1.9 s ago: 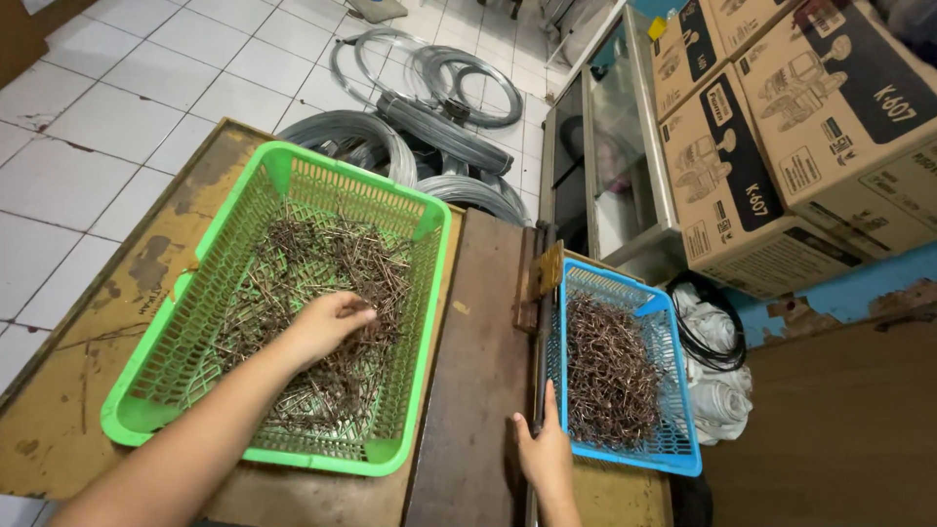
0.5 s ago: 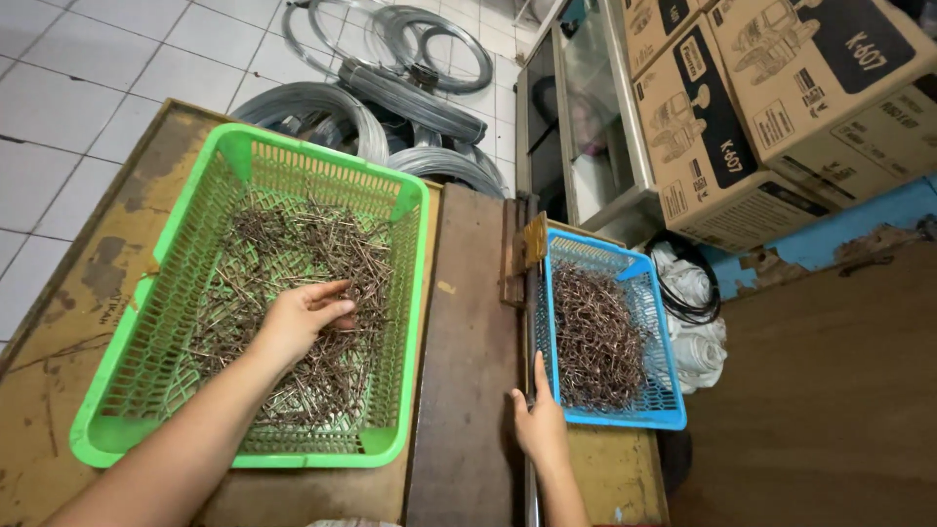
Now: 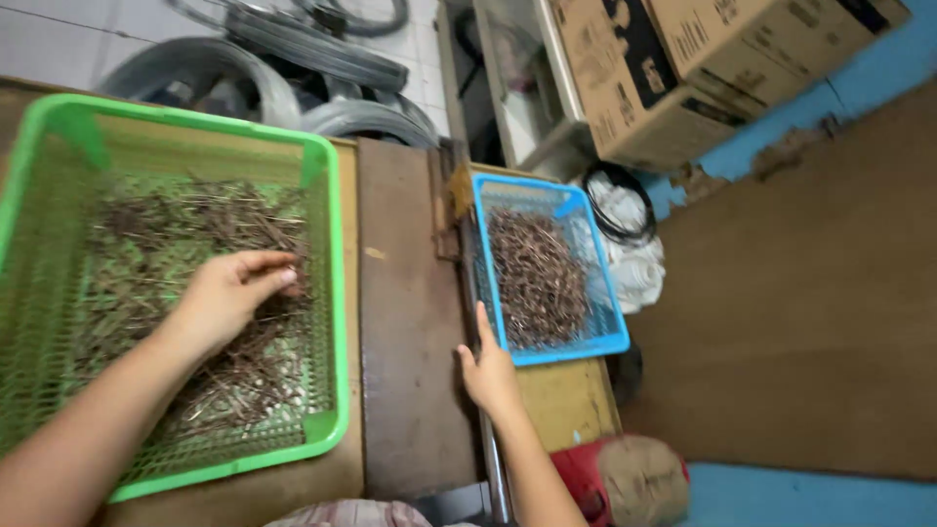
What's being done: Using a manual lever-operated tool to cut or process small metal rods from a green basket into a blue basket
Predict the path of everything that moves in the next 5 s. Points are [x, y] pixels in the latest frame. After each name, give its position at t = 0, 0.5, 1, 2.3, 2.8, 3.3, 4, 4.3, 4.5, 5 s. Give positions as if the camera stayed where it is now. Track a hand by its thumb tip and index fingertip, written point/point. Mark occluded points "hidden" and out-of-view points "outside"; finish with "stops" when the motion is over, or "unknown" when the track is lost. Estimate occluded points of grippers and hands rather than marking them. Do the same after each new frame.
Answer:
long steel lever handle: [477, 329] [481, 326] [500, 326] [484, 312] [484, 315] stops
small copper-colored metal rod: hidden [419, 229] [424, 217] [444, 215] [445, 214] [446, 215] hidden hidden hidden hidden
left hand: [290, 279]/[293, 255] [393, 239]/[397, 231] [386, 218]/[407, 216] [428, 215]/[437, 214] [427, 218]/[440, 214] [431, 219]/[440, 214] [452, 207]/[459, 175] [550, 306]/[562, 269] [549, 303]/[552, 267] [545, 298]/[543, 269]
right hand: [461, 350]/[479, 302] [469, 359]/[486, 305] [487, 352]/[509, 290] [471, 349]/[487, 296] [473, 349]/[488, 297] [474, 350]/[488, 300] [476, 352]/[490, 299] [474, 352]/[482, 328] [478, 353]/[487, 320] [465, 360]/[487, 322]

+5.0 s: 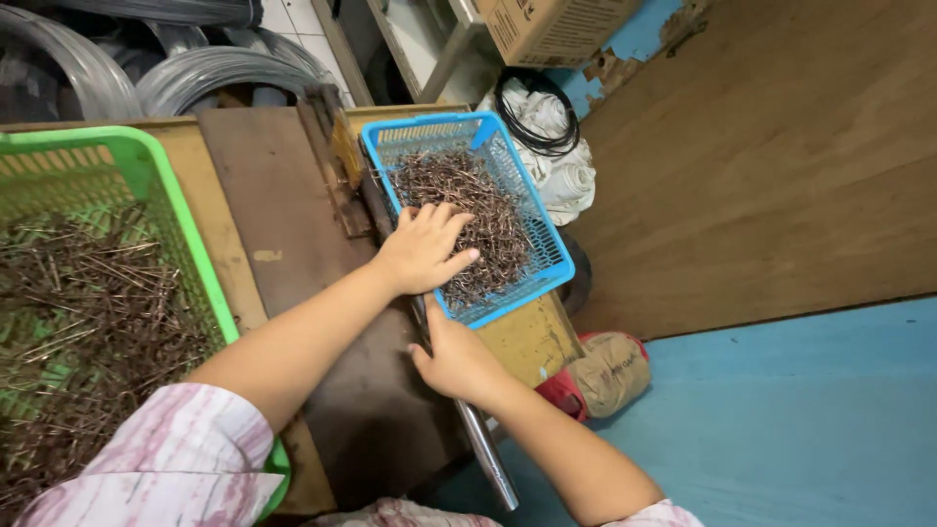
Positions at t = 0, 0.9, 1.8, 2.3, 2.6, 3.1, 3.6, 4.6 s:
long steel lever handle: [416, 297] [415, 304] [413, 296] [408, 281] [409, 279] [415, 305] [424, 305] [417, 310]
left hand: [477, 254]/[469, 219] [483, 288]/[481, 237] [483, 294]/[487, 243] [482, 292]/[482, 243] [436, 254]/[443, 234] [334, 184]/[327, 178] stops
right hand: [407, 348]/[422, 297] [412, 331]/[426, 317] [417, 329]/[422, 323] [417, 325]/[426, 324] [417, 328]/[425, 296] [413, 333]/[416, 279] [414, 330]/[423, 269] [406, 333]/[416, 280]

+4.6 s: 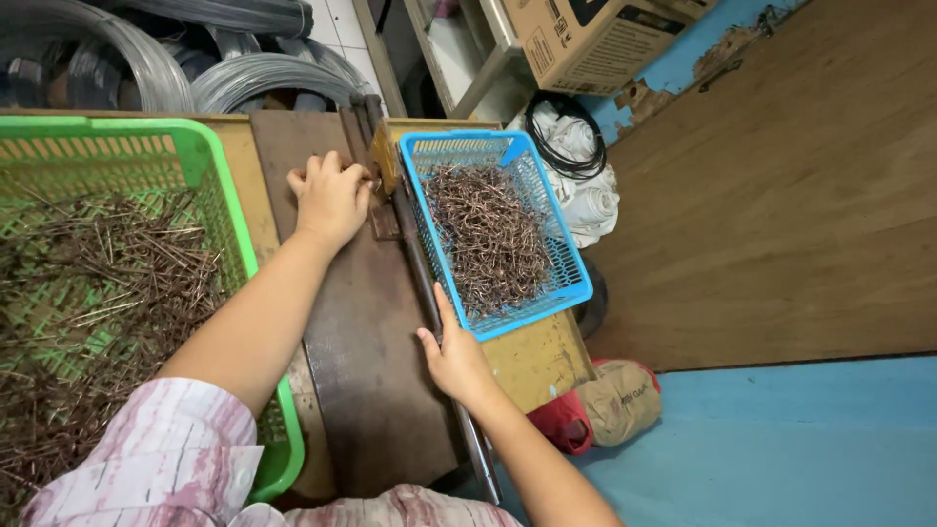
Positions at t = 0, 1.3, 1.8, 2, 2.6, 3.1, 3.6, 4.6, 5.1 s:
long steel lever handle: [435, 315] [438, 312] [425, 298] [426, 300] [429, 299] [431, 312] [436, 300] [438, 293] [442, 295]
small copper-colored metal rod: [376, 184] [373, 210] [393, 202] [405, 216] hidden hidden hidden hidden hidden
left hand: [365, 190]/[363, 182] [361, 209]/[360, 206] [369, 229]/[367, 215] [386, 239]/[384, 224] [439, 254]/[409, 138] [319, 330]/[255, 248] [212, 302]/[79, 266] [208, 360]/[205, 314] [194, 359]/[190, 305]
right hand: [423, 336]/[437, 285] [425, 339]/[436, 266] [420, 340]/[433, 280] [421, 338]/[431, 282] [427, 339]/[437, 281] [425, 338]/[438, 281] [428, 328]/[439, 277] [432, 319]/[440, 272] [433, 319]/[441, 273]

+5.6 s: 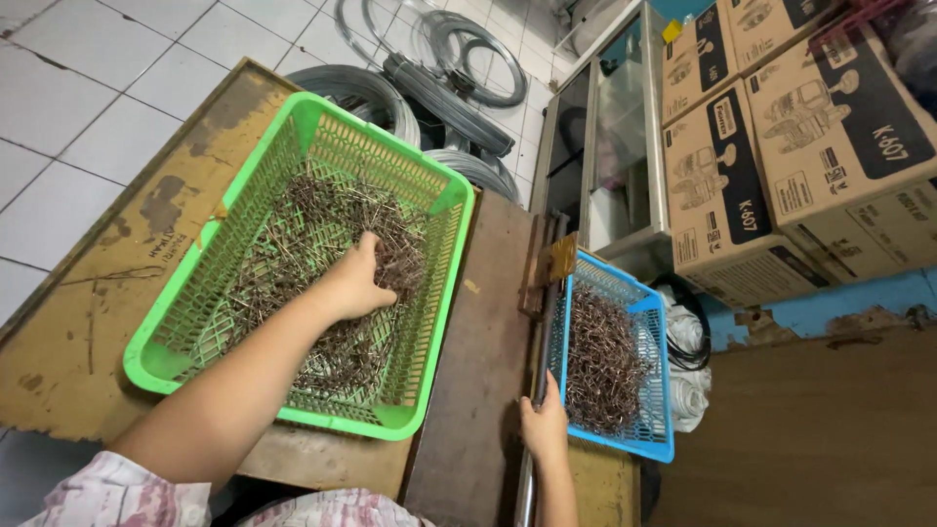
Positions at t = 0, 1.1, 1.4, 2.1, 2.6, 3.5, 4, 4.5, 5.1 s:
long steel lever handle: [540, 384] [539, 390] [539, 390] [538, 391] [538, 387] [536, 386] [537, 391] [561, 387] [565, 386]
small copper-colored metal rod: hidden hidden hidden hidden hidden hidden [504, 269] [515, 275] [527, 274]
left hand: [395, 301]/[378, 247] [404, 270]/[414, 260] [406, 275]/[415, 265] [413, 297]/[413, 273] [419, 310]/[416, 296] [450, 305]/[454, 294] [487, 272]/[488, 277] [494, 275]/[495, 270] [517, 278]/[521, 274]
right hand: [525, 400]/[544, 369] [526, 406]/[544, 376] [525, 404]/[544, 375] [524, 405]/[542, 375] [525, 408]/[551, 365] [518, 412]/[550, 367] [518, 414]/[546, 370] [541, 410]/[567, 361] [548, 408]/[571, 360]

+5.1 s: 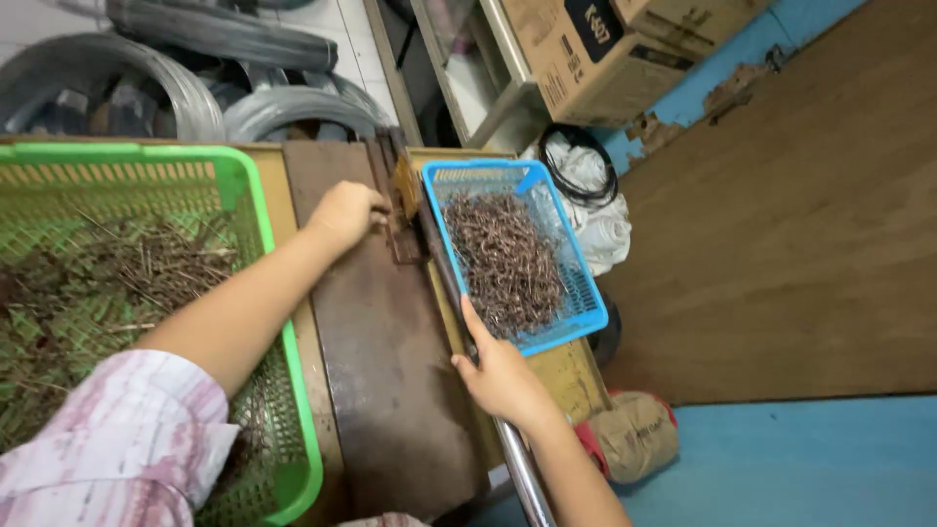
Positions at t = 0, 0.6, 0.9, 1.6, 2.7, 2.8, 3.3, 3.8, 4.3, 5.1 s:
long steel lever handle: [466, 329] [461, 329] [457, 330] [452, 333] [450, 323] [450, 324] [450, 336] [448, 337] [449, 326] [454, 326]
left hand: [384, 219]/[387, 212] [394, 218]/[398, 206] [395, 217]/[400, 206] [395, 218]/[396, 207] [390, 220]/[389, 195] [397, 215]/[380, 181] [517, 312]/[515, 273] stops
right hand: [456, 363]/[461, 297] [449, 361]/[460, 296] [447, 363]/[457, 300] [443, 362]/[453, 300] [443, 361]/[453, 300] [445, 360]/[456, 300] [436, 353]/[451, 340] [431, 357]/[451, 339] [445, 360]/[454, 335] [452, 356]/[459, 332]

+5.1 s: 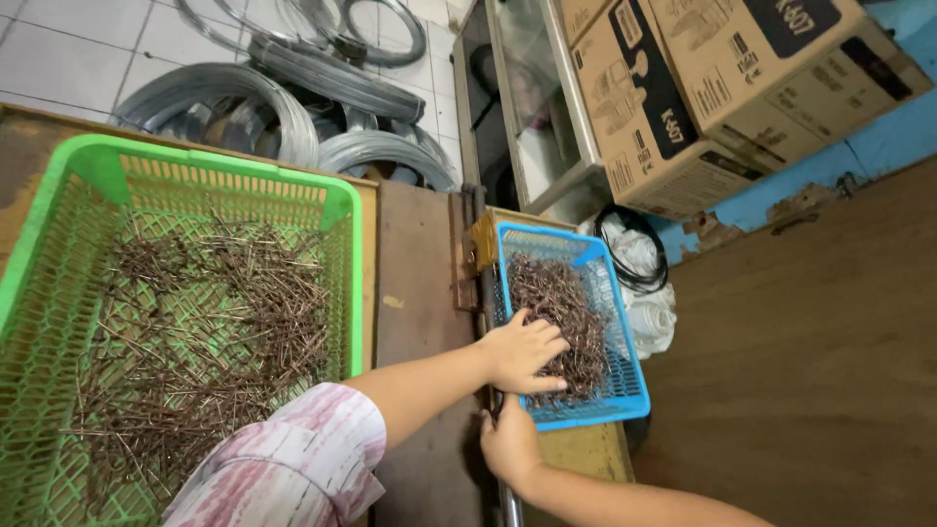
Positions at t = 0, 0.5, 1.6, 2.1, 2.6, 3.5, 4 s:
long steel lever handle: [495, 384] [497, 381] [491, 380] [494, 390] [490, 391] [569, 389] [504, 388]
left hand: [565, 387]/[565, 345] [565, 386]/[562, 348] [557, 391]/[556, 353] [452, 266]/[450, 229] [447, 259]/[449, 244] [456, 270]/[454, 272] [456, 302]/[456, 296]
right hand: [487, 413]/[498, 391] [488, 412]/[498, 394] [481, 411]/[490, 394] [481, 414]/[497, 362] [475, 422]/[496, 364] [540, 397]/[544, 328] [488, 420]/[506, 360]

